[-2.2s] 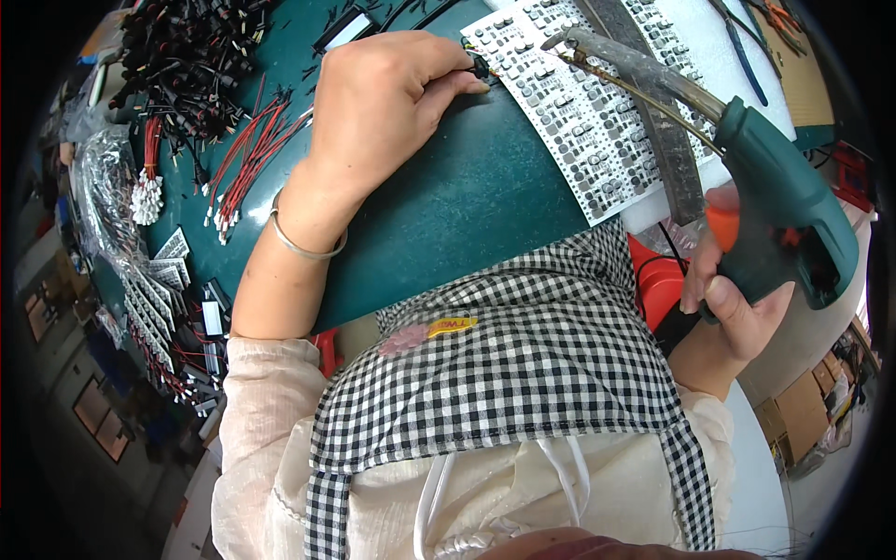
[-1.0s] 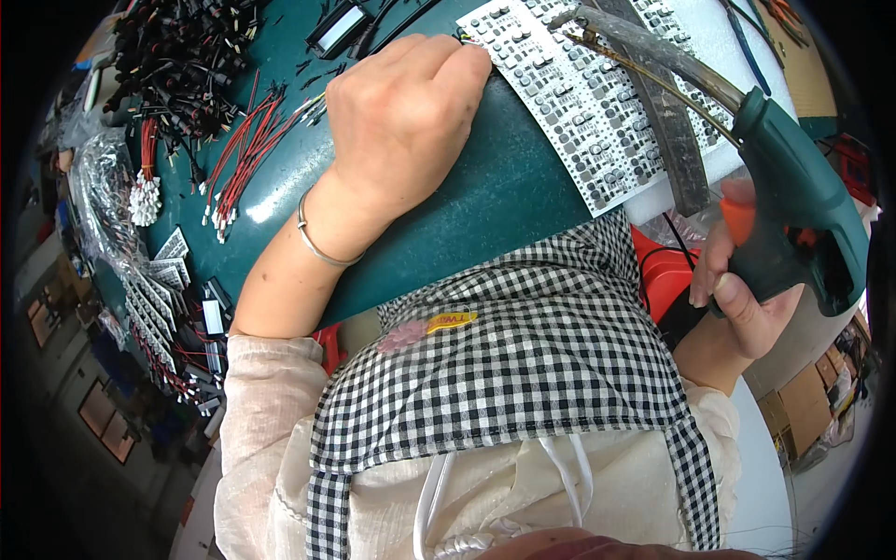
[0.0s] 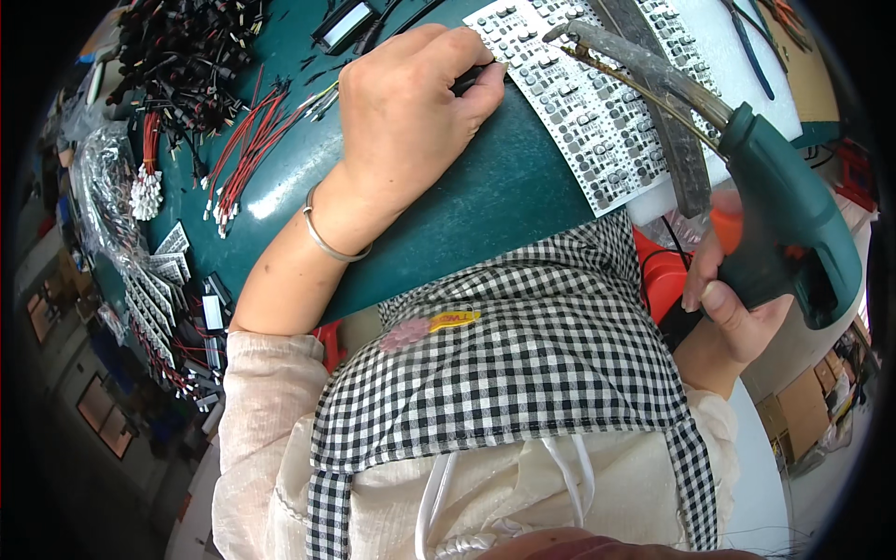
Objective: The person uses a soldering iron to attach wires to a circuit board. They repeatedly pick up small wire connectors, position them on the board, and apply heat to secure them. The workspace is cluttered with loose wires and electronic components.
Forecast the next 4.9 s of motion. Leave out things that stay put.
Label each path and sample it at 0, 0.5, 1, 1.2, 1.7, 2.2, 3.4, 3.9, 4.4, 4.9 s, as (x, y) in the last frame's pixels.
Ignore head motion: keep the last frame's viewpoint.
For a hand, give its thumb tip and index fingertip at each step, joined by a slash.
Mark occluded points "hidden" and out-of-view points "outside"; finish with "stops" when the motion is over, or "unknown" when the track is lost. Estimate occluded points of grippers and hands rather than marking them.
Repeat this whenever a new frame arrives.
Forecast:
green soldering gun with orange trigger: (770, 185) (751, 193) (754, 188) (755, 190) (749, 191) (721, 187) (737, 186) (750, 179) (795, 169) (793, 156)
short black connector cable: (465, 80) (454, 95) hidden hidden hidden hidden hidden hidden (477, 69) (470, 68)
left hand: (494, 65)/(482, 52) (485, 73)/(484, 64) (480, 74)/(484, 61) (481, 75)/(487, 65) (474, 79)/(488, 70) (474, 83)/(483, 73) (488, 75)/(496, 66) (468, 86)/(473, 82) (478, 77)/(493, 54) (449, 89)/(453, 65)
right hand: (710, 278)/(741, 180) (680, 288)/(719, 194) (677, 286)/(712, 195) (677, 285)/(714, 193) (675, 285)/(715, 194) (652, 277)/(693, 197) (671, 266)/(707, 183) (684, 265)/(715, 170) (727, 248)/(745, 150) (731, 230)/(742, 136)

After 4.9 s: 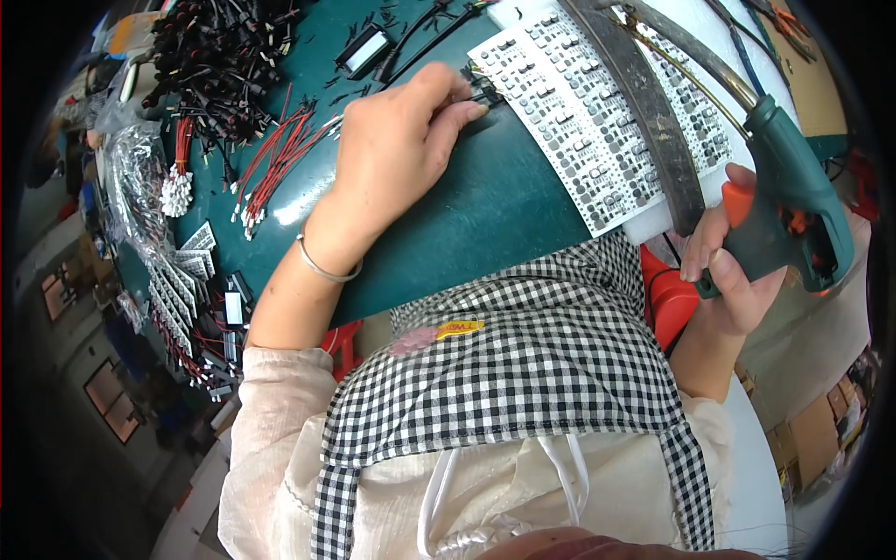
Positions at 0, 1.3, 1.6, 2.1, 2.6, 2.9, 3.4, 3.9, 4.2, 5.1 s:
green soldering gun with orange trigger: (787, 171) (804, 178) (785, 124) (773, 113) (787, 116) (786, 118) (769, 112) (785, 163) (764, 116) (743, 113)
short black connector cable: (476, 95) (444, 122) stops
short black connector cable: hidden (453, 0) (562, 129) (595, 188) (605, 206) (605, 205) (592, 197) (597, 191) (605, 209) (596, 211)
left hand: (460, 114)/(463, 92) (441, 4)/(439, 7) (557, 125)/(558, 128) (590, 184)/(586, 186) (600, 200)/(598, 205) (601, 209)/(598, 202) (577, 200)/(562, 190) (592, 203)/(583, 195) (598, 218)/(592, 225) (593, 213)/(573, 229)
right hand: (721, 248)/(738, 155) (723, 250)/(751, 157) (683, 213)/(719, 120) (644, 200)/(704, 104) (646, 191)/(709, 103) (628, 207)/(695, 108) (618, 209)/(676, 104) (645, 215)/(710, 134) (652, 195)/(716, 115) (611, 217)/(657, 111)

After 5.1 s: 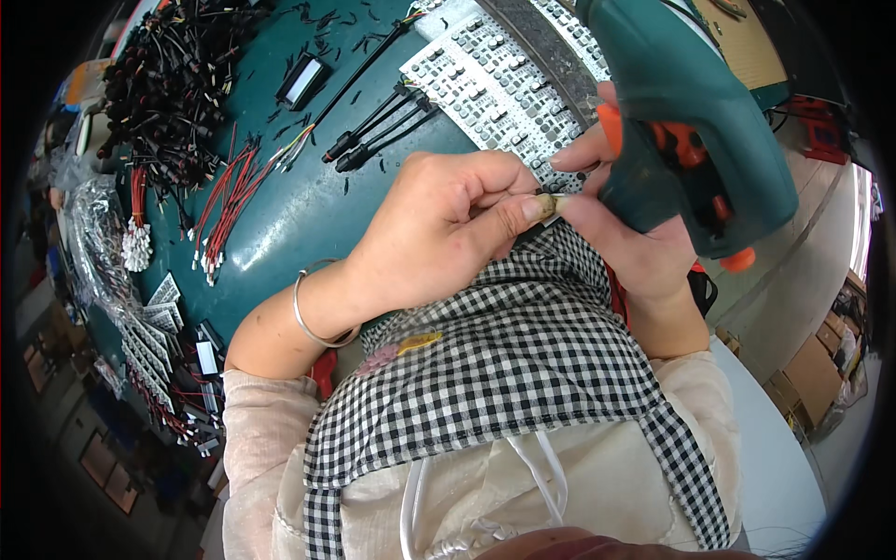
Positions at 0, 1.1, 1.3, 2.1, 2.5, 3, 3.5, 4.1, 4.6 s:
green soldering gun with orange trigger: (672, 77) (724, 114) (724, 160) (683, 154) (674, 149) (677, 147) (694, 135) (726, 121) (721, 136)
short black connector cable: (543, 200) (428, 133) (431, 126) (437, 118) stops
left hand: (540, 202)/(524, 223) (431, 144)/(416, 145) (435, 136)/(416, 137) (443, 131)/(423, 131) (445, 131)/(422, 133) (446, 130)/(423, 132) (447, 129)/(424, 131) (439, 128)/(420, 144) (440, 128)/(423, 143)
right hand: (559, 204)/(587, 93) (680, 223)/(677, 127) (680, 269)/(691, 169) (648, 257)/(667, 191) (639, 257)/(659, 175) (643, 256)/(662, 184) (666, 245)/(669, 165) (693, 247)/(676, 143) (694, 252)/(685, 153)

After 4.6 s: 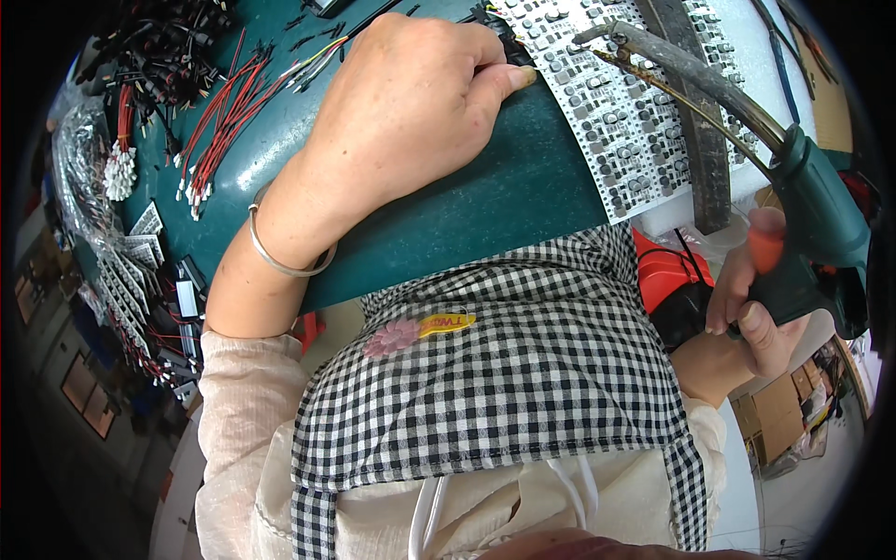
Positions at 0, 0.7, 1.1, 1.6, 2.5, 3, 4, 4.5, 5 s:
green soldering gun with orange trigger: (812, 203) (810, 217) (791, 234) (778, 225) (796, 217) (812, 223) (811, 242) (802, 249) (773, 250)
short black connector cable: (517, 57) (506, 49) (509, 54) (513, 60) (515, 58) (515, 56) (526, 64) (507, 73) (503, 84)
left hand: (516, 73)/(488, 85) (518, 71)/(490, 82) (520, 71)/(496, 73) (521, 78)/(496, 77) (528, 79)/(496, 80) (524, 75)/(494, 79) (518, 80)/(514, 55) (522, 75)/(516, 65) (528, 79)/(524, 73)
right hand: (755, 306)/(767, 194) (752, 319)/(769, 207) (727, 324)/(751, 225) (717, 310)/(740, 224) (732, 313)/(757, 224) (749, 324)/(767, 212) (744, 330)/(764, 220) (726, 337)/(749, 238) (697, 324)/(727, 243)

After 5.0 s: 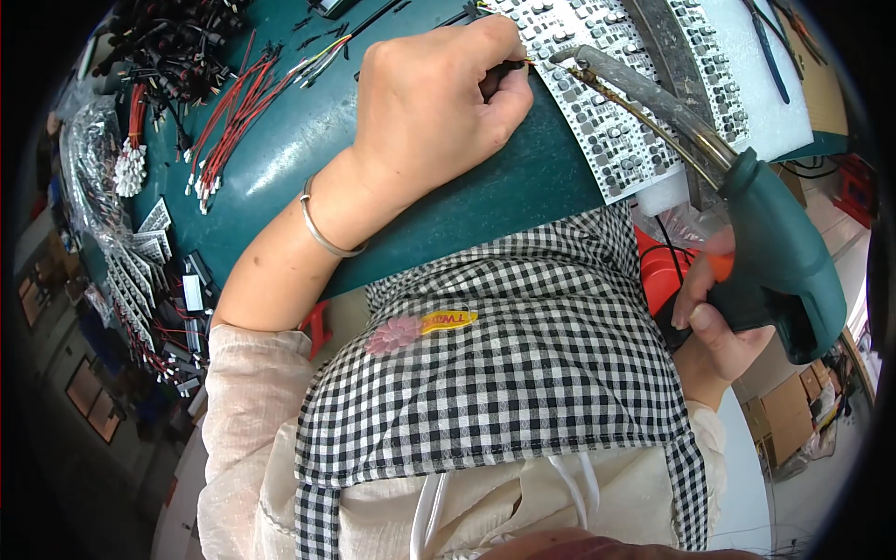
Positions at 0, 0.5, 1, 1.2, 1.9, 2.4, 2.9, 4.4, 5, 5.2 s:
green soldering gun with orange trigger: (770, 224) (741, 218) (793, 217) (789, 217) (787, 218) (763, 225) (744, 220) (787, 206) (810, 197) (815, 186)
short black connector cable: (496, 76) (494, 79) (493, 77) (493, 80) (508, 69) (519, 78) hidden hidden hidden hidden
left hand: (519, 70)/(514, 64) (514, 72)/(515, 64) (519, 70)/(514, 64) (516, 71)/(514, 64) (508, 78)/(521, 59) (516, 83)/(530, 66) (504, 82)/(534, 68) (499, 79)/(532, 71) (503, 104)/(535, 68) (475, 78)/(477, 18)
right hand: (698, 302)/(725, 224) (655, 293)/(703, 223) (715, 303)/(735, 217) (715, 305)/(736, 208) (721, 302)/(743, 212) (689, 313)/(721, 233) (676, 304)/(706, 235) (723, 292)/(735, 194) (745, 287)/(752, 182) (753, 274)/(762, 174)

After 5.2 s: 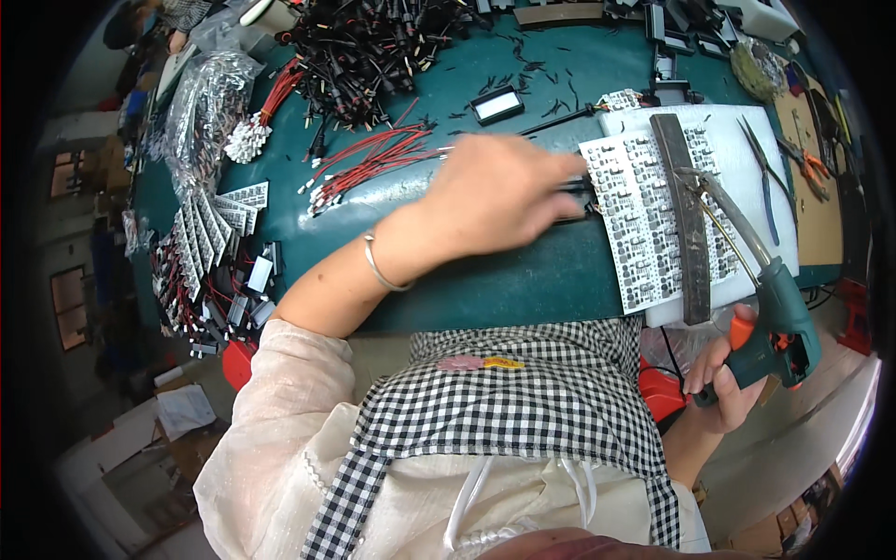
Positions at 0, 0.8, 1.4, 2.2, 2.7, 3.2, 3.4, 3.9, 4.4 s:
green soldering gun with orange trigger: (781, 301) (781, 301) (777, 234) (756, 230) (768, 245) (770, 254) (775, 261) (740, 235) (746, 229)
short black connector cable: hidden (487, 0) (622, 282) (610, 300) (632, 276) (633, 283) (633, 273) (632, 269) (609, 292)
left hand: (562, 205)/(576, 165) (494, 11)/(492, 2) (643, 262)/(649, 263) (637, 282)/(643, 275) (629, 286)/(635, 259) (630, 297)/(635, 276) (635, 286)/(638, 267) (632, 280)/(638, 262) (623, 315)/(633, 288)
right hand: (723, 368)/(743, 298) (722, 364)/(740, 300) (679, 291)/(727, 225) (652, 291)/(697, 227) (652, 294)/(707, 228) (649, 292)/(713, 227) (646, 296)/(709, 231) (646, 285)/(673, 264) (655, 290)/(698, 229)

